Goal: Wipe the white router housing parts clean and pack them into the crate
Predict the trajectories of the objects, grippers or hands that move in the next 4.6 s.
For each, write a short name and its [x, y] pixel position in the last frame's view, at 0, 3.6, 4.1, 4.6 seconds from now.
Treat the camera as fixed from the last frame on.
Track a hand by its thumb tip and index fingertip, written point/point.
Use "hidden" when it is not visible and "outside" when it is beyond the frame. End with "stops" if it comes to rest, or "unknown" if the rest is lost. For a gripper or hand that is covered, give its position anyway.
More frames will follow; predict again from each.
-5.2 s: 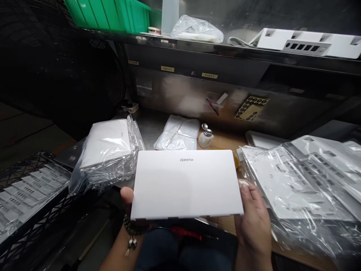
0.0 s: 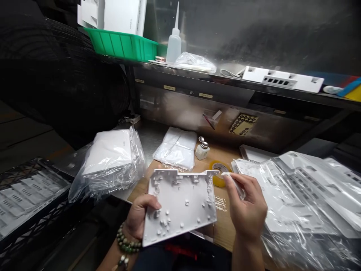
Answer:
white router housing cover: [180, 205] [73, 238] [72, 240] [71, 242]
red air blow gun: [180, 251] [137, 249] [147, 270] [152, 262]
left hand: [161, 208]/[169, 173] [71, 255]/[70, 248] unknown
right hand: [226, 179]/[227, 175] outside/[145, 238] [158, 269]/[159, 262] outside/[163, 244]

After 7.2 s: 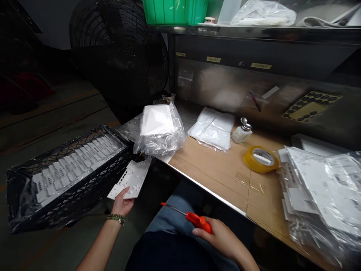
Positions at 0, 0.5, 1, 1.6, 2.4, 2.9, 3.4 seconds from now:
white router housing cover: [131, 179] [128, 190] [209, 218] [307, 226] [223, 201] [222, 175] [285, 207]
red air blow gun: [199, 221] [200, 210] [203, 210] [207, 209] stops
clear plastic bag: hidden hidden hidden [217, 133] [233, 152] [234, 161] [235, 170]
left hand: [130, 185]/[131, 184] [124, 199]/[123, 188] unknown
right hand: [194, 230]/[199, 233] [197, 220]/[201, 220] [256, 250]/[230, 214] outside/[339, 246] [281, 210]/[258, 199] [263, 178]/[242, 174] [316, 247]/[294, 218]

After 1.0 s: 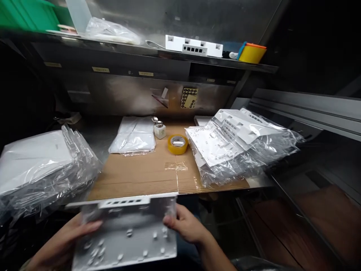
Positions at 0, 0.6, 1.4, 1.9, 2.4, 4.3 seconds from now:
white router housing cover: [125, 232] [206, 175] [156, 200] [149, 177] [191, 172] [64, 147]
clear plastic bag: hidden [137, 140] [152, 152] [155, 159] [159, 166] [86, 150]
right hand: [165, 223]/[154, 208] [231, 179]/[220, 174] [189, 175]/[180, 177] [174, 160]/[166, 164] [203, 187]/[198, 174] [82, 142]/[101, 133]

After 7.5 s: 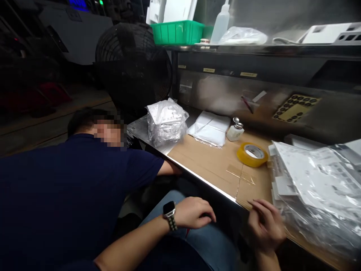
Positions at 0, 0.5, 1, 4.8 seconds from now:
left hand: [210, 222]/[214, 223] outside outside unknown
right hand: [253, 206]/[249, 203] [246, 201]/[242, 200] [252, 211]/[248, 209] outside

